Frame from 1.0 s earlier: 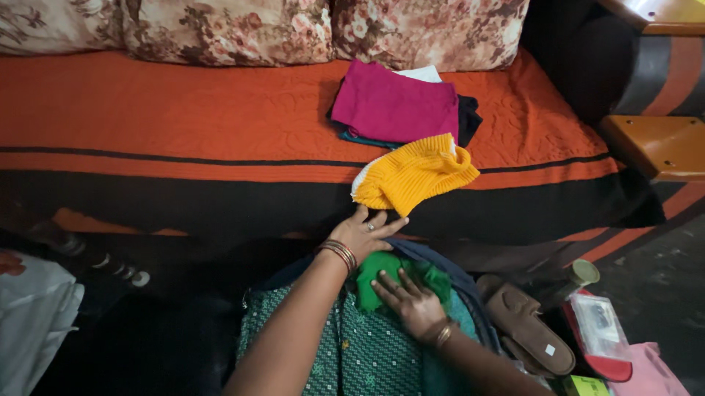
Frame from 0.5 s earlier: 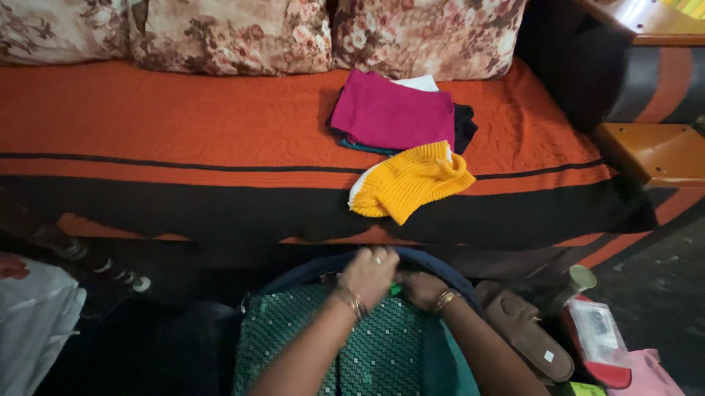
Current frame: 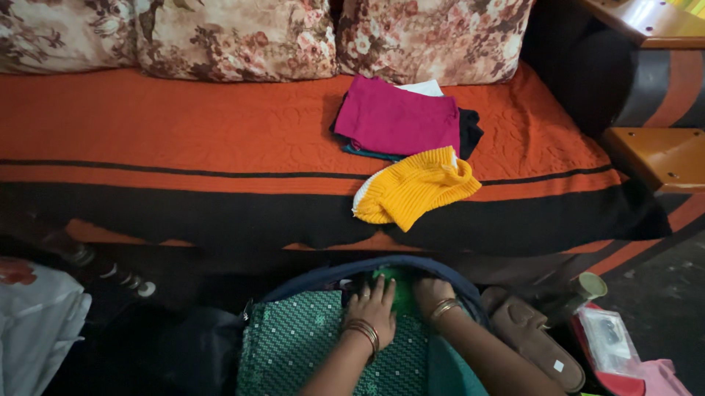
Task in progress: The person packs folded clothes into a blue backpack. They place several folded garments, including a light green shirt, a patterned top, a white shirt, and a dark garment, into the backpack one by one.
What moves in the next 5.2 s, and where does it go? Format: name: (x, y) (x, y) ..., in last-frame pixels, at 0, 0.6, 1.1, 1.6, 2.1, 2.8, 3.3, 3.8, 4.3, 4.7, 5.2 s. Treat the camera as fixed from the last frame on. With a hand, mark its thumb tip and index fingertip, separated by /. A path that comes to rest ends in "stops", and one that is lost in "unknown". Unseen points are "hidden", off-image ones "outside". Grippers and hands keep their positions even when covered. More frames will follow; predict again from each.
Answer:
bright green cloth: (400, 288) (401, 294) (402, 291) (404, 284) (409, 286) (417, 290) (407, 286) stops
yellow and white knitted cap: (416, 188) (416, 188) (416, 188) (416, 188) (416, 188) (416, 188) (410, 191) (413, 193) (351, 312) (325, 340) (304, 354)
left hand: (394, 319)/(390, 278) (396, 314)/(376, 275) (391, 306)/(364, 279) (398, 314)/(400, 297) (394, 295)/(401, 276) (414, 313)/(405, 291) (397, 206)/(350, 190) (381, 217)/(368, 205) (305, 331)/(312, 320) (297, 358)/(284, 361) (292, 336)/(293, 330)
right hand: (420, 291)/(421, 289) (423, 294)/(421, 281) (436, 319)/(428, 291) (430, 317)/(418, 287) (407, 304)/(422, 274) (430, 308)/(440, 297) (427, 202)/(430, 169) (435, 190)/(455, 174) (400, 298)/(382, 271) (358, 318)/(355, 293) outside/(307, 329)

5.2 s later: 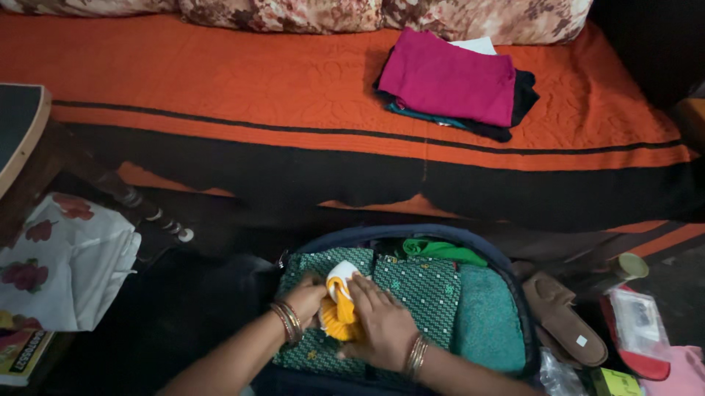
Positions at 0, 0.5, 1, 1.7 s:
yellow and white knitted cap: (342, 303) (385, 299) (491, 292) (501, 312)
left hand: (328, 287)/(328, 281) (351, 279)/(352, 280) (484, 290)/(469, 260) (489, 318)/(482, 287)
right hand: (345, 347)/(350, 279) (401, 299)/(401, 278) (523, 259)/(498, 252) (532, 299)/(522, 288)

